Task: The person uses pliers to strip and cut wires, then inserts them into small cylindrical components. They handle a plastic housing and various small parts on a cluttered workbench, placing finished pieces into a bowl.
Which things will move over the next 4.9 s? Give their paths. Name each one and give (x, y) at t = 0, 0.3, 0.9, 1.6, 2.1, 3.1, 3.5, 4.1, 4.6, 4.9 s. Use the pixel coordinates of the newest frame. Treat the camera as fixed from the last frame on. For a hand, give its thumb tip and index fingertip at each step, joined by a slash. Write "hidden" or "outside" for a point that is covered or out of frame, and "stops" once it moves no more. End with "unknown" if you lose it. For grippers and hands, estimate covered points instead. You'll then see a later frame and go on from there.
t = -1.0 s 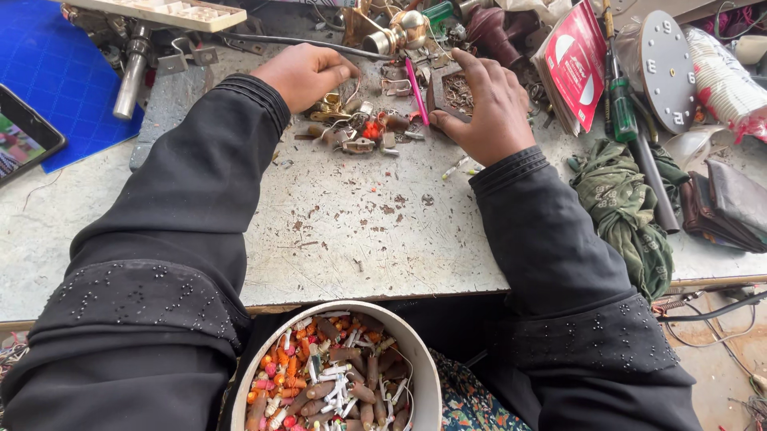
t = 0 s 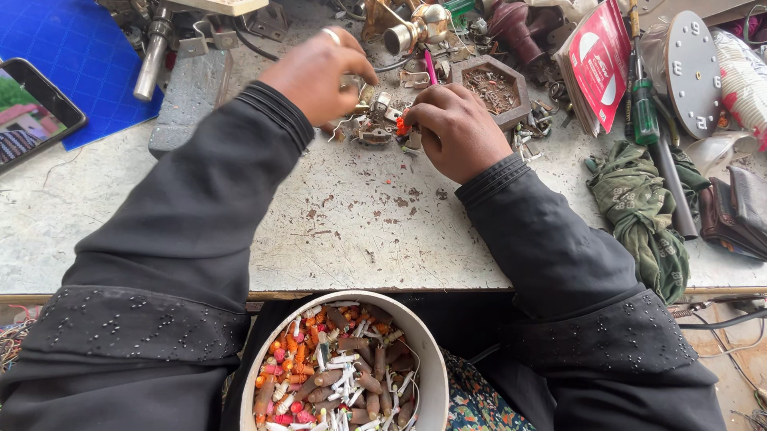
left hand: (352, 84)/(369, 78) (354, 93)/(378, 87) (353, 92)/(349, 84) (398, 100)/(394, 94) (317, 137)/(321, 125) (352, 153)/(362, 133) (370, 123)/(373, 102) (396, 126)/(396, 107) (316, 74)/(314, 59) (325, 99)/(326, 82)
right hand: (423, 129)/(408, 119) (426, 129)/(408, 119) (418, 132)/(400, 118) (406, 125)/(401, 75) (394, 168)/(373, 134) (426, 149)/(422, 149) (408, 163)/(417, 154) (409, 149)/(412, 124) (409, 174)/(406, 157) (407, 174)/(395, 148)

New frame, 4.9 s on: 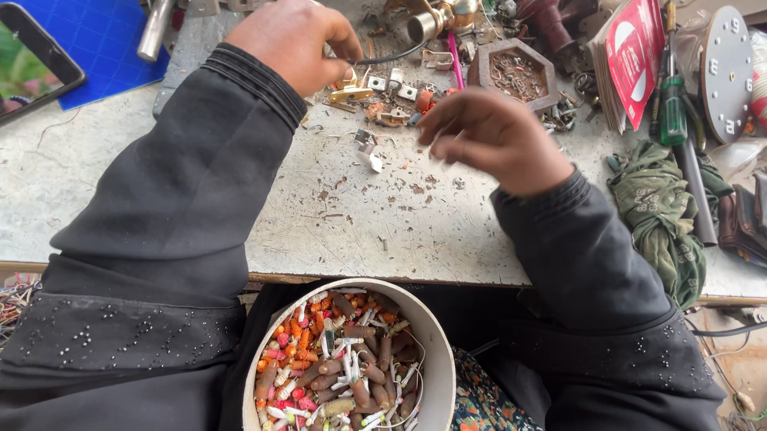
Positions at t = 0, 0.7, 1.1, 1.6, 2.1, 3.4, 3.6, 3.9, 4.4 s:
brass bracket: (349, 91) (355, 89) (355, 93) (336, 98) outside hidden hidden hidden hidden
bunch of thin white and orange wires: hidden hidden hidden hidden (348, 81) (542, 303) (546, 366) (573, 304) (558, 321)
left hand: (346, 72)/(349, 54) (347, 83)/(342, 61) (358, 80)/(350, 66) (347, 127)/(346, 100) (352, 22)/outside (324, 84)/(328, 71) (318, 65)/(314, 59) (369, 52)/(366, 44) (500, 296)/(513, 288)
right hand: (433, 158)/(422, 129) (456, 112)/(457, 97) (454, 110)/(455, 96) (451, 113)/(453, 98) (448, 118)/(448, 104) (522, 279)/(488, 281) (515, 363)/(484, 368) (547, 301)/(517, 290) (520, 301)/(511, 289)

